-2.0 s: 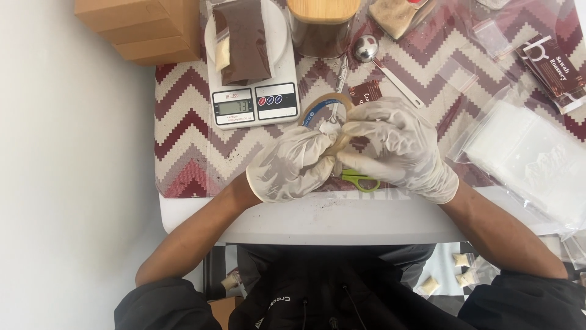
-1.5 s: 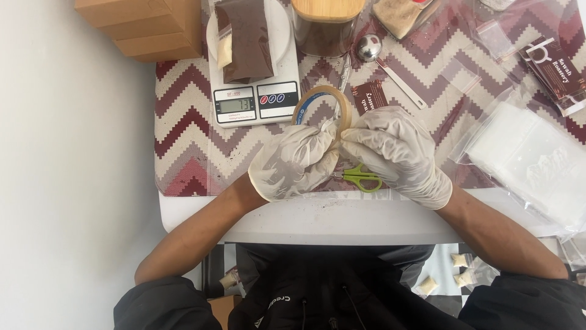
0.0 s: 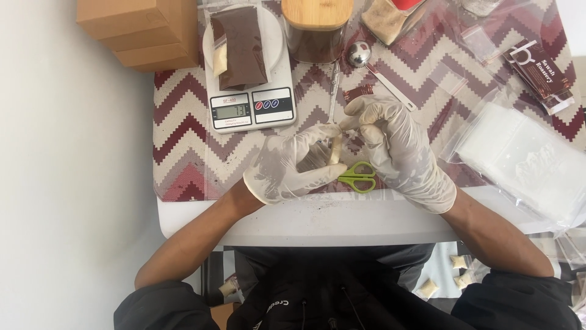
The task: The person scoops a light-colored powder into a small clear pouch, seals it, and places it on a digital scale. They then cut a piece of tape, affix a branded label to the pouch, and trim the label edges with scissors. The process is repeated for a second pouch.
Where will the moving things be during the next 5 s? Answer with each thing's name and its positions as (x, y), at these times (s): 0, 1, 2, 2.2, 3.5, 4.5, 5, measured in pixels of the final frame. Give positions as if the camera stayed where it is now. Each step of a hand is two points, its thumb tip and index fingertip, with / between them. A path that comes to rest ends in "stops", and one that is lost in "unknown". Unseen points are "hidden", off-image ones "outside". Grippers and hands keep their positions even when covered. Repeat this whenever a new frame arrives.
roll of clear tape: (335, 149) (329, 173) (307, 143) (311, 143) (261, 150) (292, 183) (292, 178)
green-handled scissors: (353, 177) (353, 177) (353, 177) (353, 177) (344, 187) (334, 163) (357, 143)
left hand: (326, 163)/(336, 130) (332, 155)/(325, 130) (297, 116)/(296, 108) (292, 110)/(286, 90) (253, 100)/(259, 96) (294, 128)/(308, 107) (298, 134)/(297, 109)
right hand: (362, 126)/(357, 124) (339, 146)/(341, 138) (302, 171)/(310, 112) (316, 166)/(322, 111) (360, 189)/(348, 175) (343, 180)/(338, 150) (368, 154)/(365, 139)

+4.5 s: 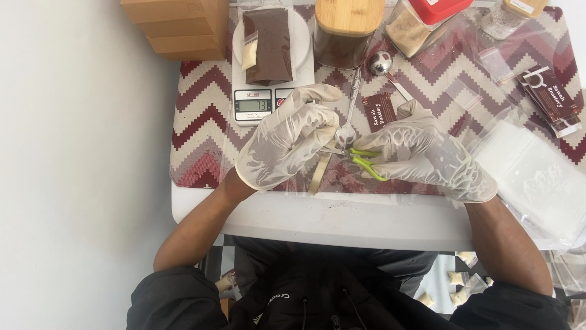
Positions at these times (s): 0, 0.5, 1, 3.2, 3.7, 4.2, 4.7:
roll of clear tape: (320, 171) (321, 166) (320, 149) (440, 107) stops
green-handled scissors: (359, 158) (379, 142) (374, 163) stops
brown Sawah Roastery label: (380, 112) (380, 112) (380, 112) (380, 112) (379, 118) (369, 117) (351, 140)
left hand: (327, 120)/(339, 102) (328, 127)/(329, 103) (310, 114)/(312, 85) (246, 64)/(239, 34) (254, 55)/(236, 41) (313, 85)/(311, 76) (323, 104)/(317, 92)
right hand: (363, 176)/(360, 148) (388, 155)/(386, 140) (387, 152)/(379, 148) (471, 111)/(441, 104) (372, 116)/(388, 83) (360, 116)/(373, 89) (349, 133)/(377, 151)

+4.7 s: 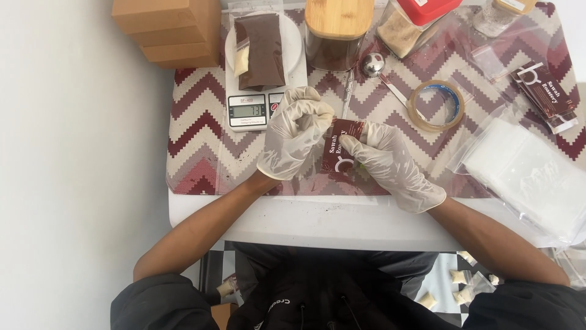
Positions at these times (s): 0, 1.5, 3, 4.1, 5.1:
roll of clear tape: (436, 105) (436, 105) (436, 105) (412, 118) (339, 152)
brown Sawah Roastery label: (342, 146) (342, 153) (367, 143) (300, 132) hidden
left hand: (315, 109)/(308, 97) (321, 110)/(320, 100) (339, 145)/(348, 125) (310, 111)/(304, 88) (337, 142)/(348, 116)
right hand: (342, 138)/(370, 155) (336, 148)/(328, 145) (356, 128)/(348, 124) (396, 101)/(394, 90) (343, 128)/(344, 110)

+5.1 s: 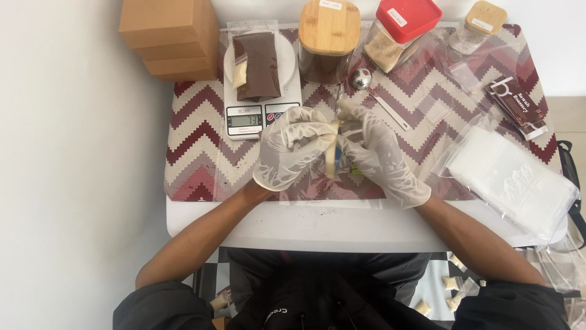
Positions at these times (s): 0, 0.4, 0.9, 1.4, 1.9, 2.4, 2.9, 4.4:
roll of clear tape: (333, 154) (328, 144) (329, 150) (322, 160) (297, 156) (294, 156) (301, 168) (306, 162)
green-handled scissors: (354, 170) hidden hidden hidden (361, 166) (363, 169) (357, 158) (390, 129)
left hand: (331, 143)/(341, 120) (334, 140)/(339, 119) (322, 134)/(321, 122) (315, 120)/(319, 111) (306, 127)/(304, 113) (306, 122)/(304, 109) (316, 135)/(315, 121) (310, 132)/(317, 130)
right hand: (336, 133)/(337, 116) (311, 167)/(312, 152) (323, 172)/(326, 174) (317, 176)/(320, 169) (372, 174)/(366, 158) (374, 173)/(371, 161) (357, 179)/(351, 141) (395, 137)/(394, 130)

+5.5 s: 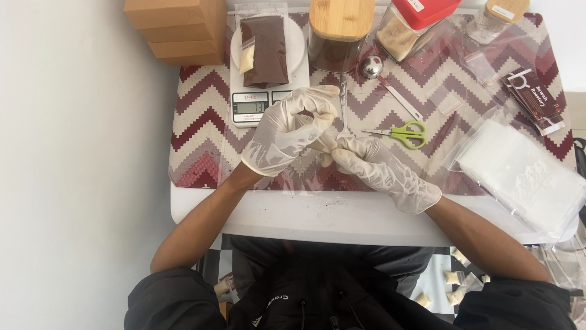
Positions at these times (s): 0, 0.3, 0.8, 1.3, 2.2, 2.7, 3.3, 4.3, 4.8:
roll of clear tape: (320, 148) (323, 151) (330, 168) (318, 166) stops
brown Sawah Roastery label: hidden hidden (290, 123) (290, 123) (274, 123) (295, 144) (314, 144) stops
left hand: (342, 129)/(336, 108) (331, 117)/(330, 114) (292, 91)/(297, 89) (264, 78)/(259, 47) (276, 82)/(268, 67) (306, 101)/(301, 83) (323, 108)/(323, 100) (323, 107)/(319, 96) (323, 109)/(319, 96)
right hand: (335, 165)/(328, 166) (345, 168)/(330, 173) (345, 171)/(341, 184) (335, 180)/(320, 169) (291, 123)/(295, 106) (312, 131)/(344, 141) (323, 157)/(320, 143) (324, 156)/(318, 143) (323, 152)/(316, 141)

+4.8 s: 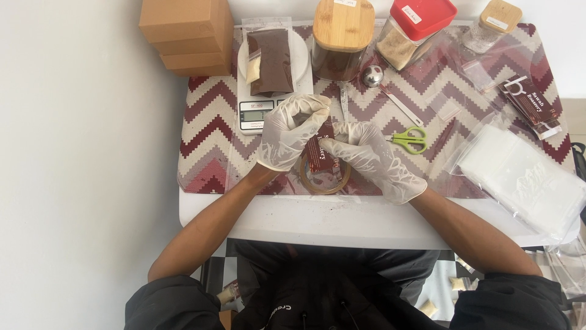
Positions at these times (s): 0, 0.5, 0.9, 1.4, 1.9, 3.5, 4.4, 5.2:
roll of clear tape: (325, 171) (325, 171) (325, 171) (325, 171) (325, 171) (325, 171) (325, 171) (330, 112)
brown Sawah Roastery label: (320, 148) (321, 148) (322, 147) (321, 147) (320, 148) (358, 167) (285, 123) (289, 130)
left hand: (328, 115)/(324, 102) (330, 115)/(324, 104) (329, 117)/(325, 108) (327, 117)/(324, 109) (328, 115)/(324, 110) (272, 96)/(280, 94) (261, 124)/(253, 111) (289, 100)/(280, 102)
right hand: (329, 157)/(322, 145) (330, 155)/(321, 145) (333, 155)/(323, 146) (333, 153)/(322, 144) (335, 154)/(322, 145) (348, 137)/(345, 146) (359, 111)/(355, 107) (347, 138)/(344, 126)

